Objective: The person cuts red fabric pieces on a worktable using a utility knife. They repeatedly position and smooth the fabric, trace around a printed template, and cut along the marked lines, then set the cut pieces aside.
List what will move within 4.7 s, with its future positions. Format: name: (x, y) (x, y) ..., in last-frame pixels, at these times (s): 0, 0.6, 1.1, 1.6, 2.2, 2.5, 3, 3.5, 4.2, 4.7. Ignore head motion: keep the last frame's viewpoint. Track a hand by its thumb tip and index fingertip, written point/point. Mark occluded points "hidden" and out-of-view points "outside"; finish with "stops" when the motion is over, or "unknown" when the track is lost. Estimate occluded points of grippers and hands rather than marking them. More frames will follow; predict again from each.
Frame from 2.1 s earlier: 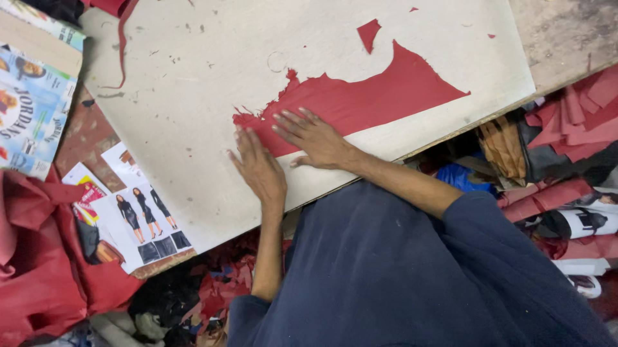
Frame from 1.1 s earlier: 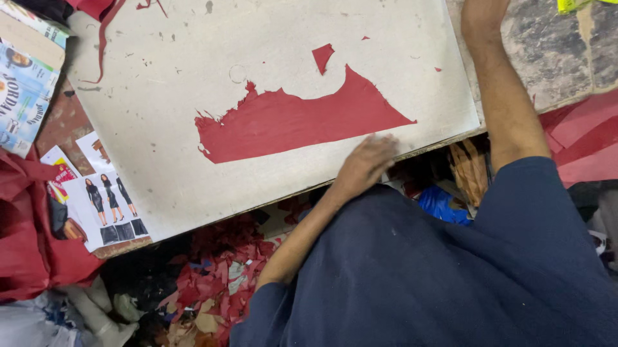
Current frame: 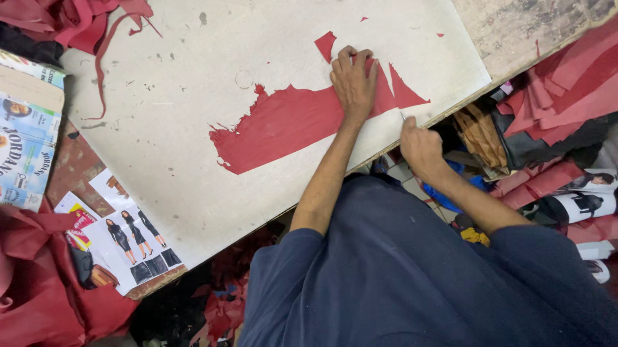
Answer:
red fabric piece with a straight edge: (299, 120) (299, 120) (299, 120) (299, 120) (299, 120) (299, 120) (299, 120) (299, 120) (308, 123) outside
teal utility knife: (404, 119) (486, 67) (270, 109) (275, 111) (372, 77) (439, 51) (372, 20) (252, 131) (344, 74) outside
long ragged red offcut: hidden hidden hidden hidden hidden hidden (278, 56) (175, 13) stops
left hand: (376, 64)/(368, 53) (267, 138)/(241, 122) (249, 131)/(225, 109) (248, 134)/(249, 114) (242, 139)/(247, 115) (240, 139)/(245, 114) (214, 79)/(219, 76) (239, 129)/(231, 127) (237, 141)/(232, 135) (170, 44)/(165, 31)
right hand: (406, 124)/(410, 121) (457, 71)/(458, 72) (254, 122)/(246, 120) (256, 127)/(250, 122) (349, 86)/(345, 86) (419, 57)/(410, 57) (383, 31)/(375, 24) (250, 134)/(248, 125) (334, 99)/(341, 78) outside

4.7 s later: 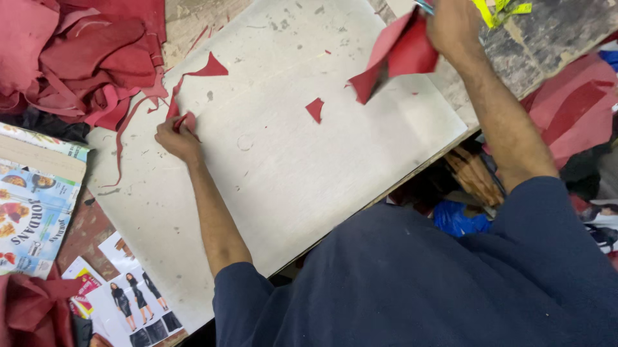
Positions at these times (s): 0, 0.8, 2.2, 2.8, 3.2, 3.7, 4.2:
red fabric piece with a straight edge: (398, 50) outside outside outside hidden hidden hidden
teal utility knife: (425, 7) outside (372, 119) (377, 159) (375, 150) (410, 129) (362, 121)
small red fabric scrap: (315, 109) (333, 129) hidden hidden hidden hidden hidden
long ragged red offcut: (185, 79) (334, 124) hidden hidden hidden hidden hidden
jagged pointed red fabric piece: hidden hidden (321, 108) (304, 165) (304, 169) (304, 170) (294, 173)
left hand: (182, 120)/(178, 110) (329, 125)/(332, 119) (297, 112)/(282, 101) (261, 210)/(244, 207) (248, 217)/(243, 217) (311, 196)/(288, 175) (365, 181)/(316, 150)
right hand: (421, 8)/(428, 5) outside (368, 108)/(357, 99) (386, 158)/(365, 146) (372, 157)/(377, 145) (412, 137)/(415, 131) (363, 121)/(367, 113)

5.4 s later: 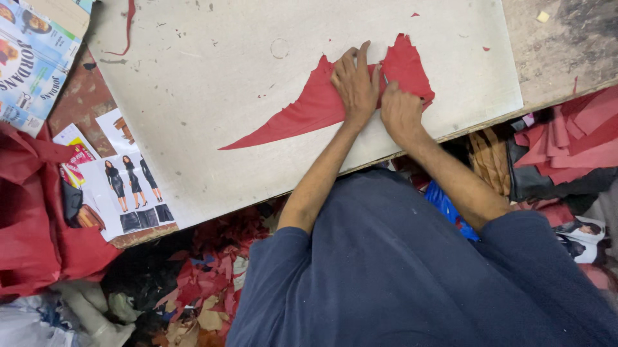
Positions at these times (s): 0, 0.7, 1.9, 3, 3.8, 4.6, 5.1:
teal utility knife: (388, 85) (340, 94) (417, 68) (348, 90) (393, 55) (414, 114) (299, 26)
jagged pointed red fabric piece: (323, 101) (323, 101) (323, 101) (337, 98) (371, 66) outside hidden
jagged red end offcut: hidden hidden (442, 80) (455, 77) (455, 77) (399, 137) hidden
left hand: (379, 67)/(364, 42) (303, 114)/(285, 102) (282, 119)/(275, 122) (320, 81)/(309, 70) (283, 88)/(277, 88) (372, 146)/(370, 147) (254, 238)/(246, 240)
right hand: (390, 99)/(393, 86) (325, 98)/(315, 93) (392, 57)/(383, 54) (344, 99)/(353, 86) (390, 71)/(384, 54) (401, 130)/(387, 126) (306, 37)/(294, 33)

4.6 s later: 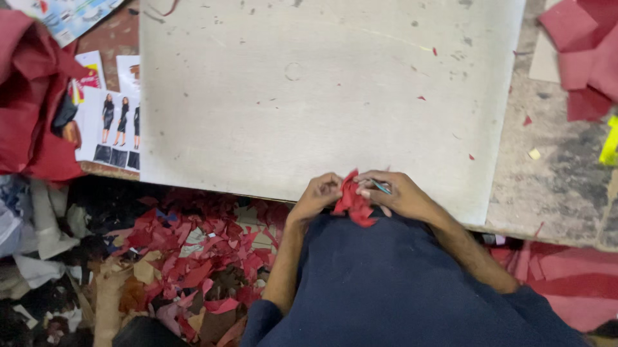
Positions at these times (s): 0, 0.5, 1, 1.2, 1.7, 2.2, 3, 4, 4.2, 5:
teal utility knife: (380, 186) (313, 64) outside outside (258, 164) (424, 143) (438, 149) (496, 196) stops
long red fabric piece with frayed ends: hidden hidden outside outside (270, 147) (376, 140) (327, 131) (338, 134) (336, 133) (334, 139)
left hand: (341, 194)/(340, 194) (205, 223)/(198, 221) (138, 152)/(126, 135) (131, 144)/(124, 133) (276, 167)/(291, 157) (273, 131)/(288, 121) (215, 118)/(209, 94) (216, 127)/(209, 128) (214, 124)/(209, 131) (198, 143)/(193, 139)
right hand: (367, 193)/(359, 184) (325, 75)/(317, 67) outside outside (287, 180)/(284, 146) (429, 148)/(443, 109) (448, 139)/(442, 135) (435, 156)/(489, 145) (343, 173)/(371, 134) (222, 158)/(248, 111)

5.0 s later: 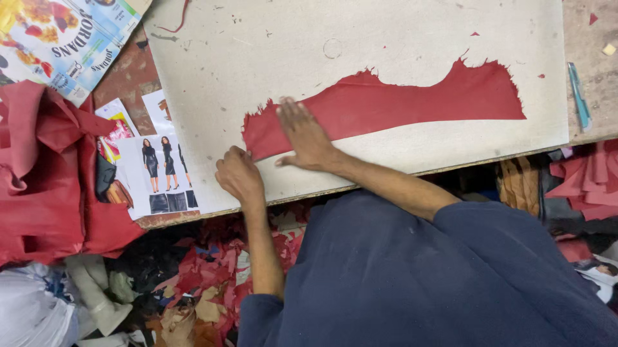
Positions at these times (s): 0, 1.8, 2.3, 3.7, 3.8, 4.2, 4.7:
long red fabric piece with frayed ends: (386, 104) (360, 103) (360, 103) (384, 98) stops
blue printed cardboard template: hidden hidden (560, 5) (344, 111) stops
left hand: (245, 157)/(240, 155) (478, 129)/(488, 116) (484, 110)/(460, 87) (265, 140)/(247, 133) (264, 140)/(247, 131) (263, 152)/(245, 135) (302, 157)/(292, 127)
right hand: (276, 163)/(284, 107) outside (525, 62)/(539, 31) (379, 127)/(378, 105) (376, 126)/(377, 105) (377, 132)/(378, 107) (375, 132)/(372, 109)

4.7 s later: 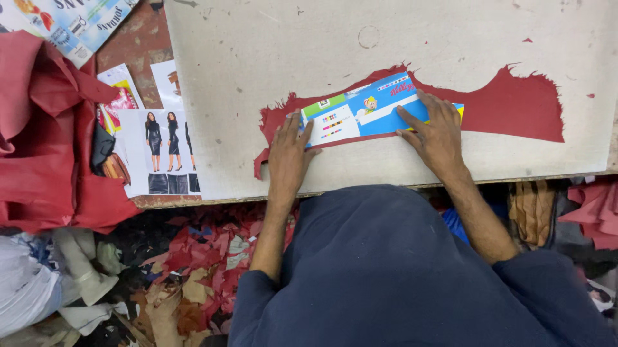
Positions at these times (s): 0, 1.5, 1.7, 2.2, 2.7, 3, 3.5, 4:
teal utility knife: outside outside outside outside outside outside outside (468, 120)
left hand: (317, 152)/(311, 120) (321, 149)/(320, 125) (316, 149)/(316, 123) (313, 142)/(311, 116) (405, 103)/(382, 72) (422, 107)/(391, 64) (414, 108)/(409, 71) (407, 108)/(447, 85)
right hand: (398, 135)/(399, 110) (451, 134)/(452, 123) (465, 136)/(459, 119) (462, 138)/(451, 120) (457, 128)/(443, 115) (574, 101)/(589, 82) (594, 107)/(608, 98) (457, 118)/(465, 101)

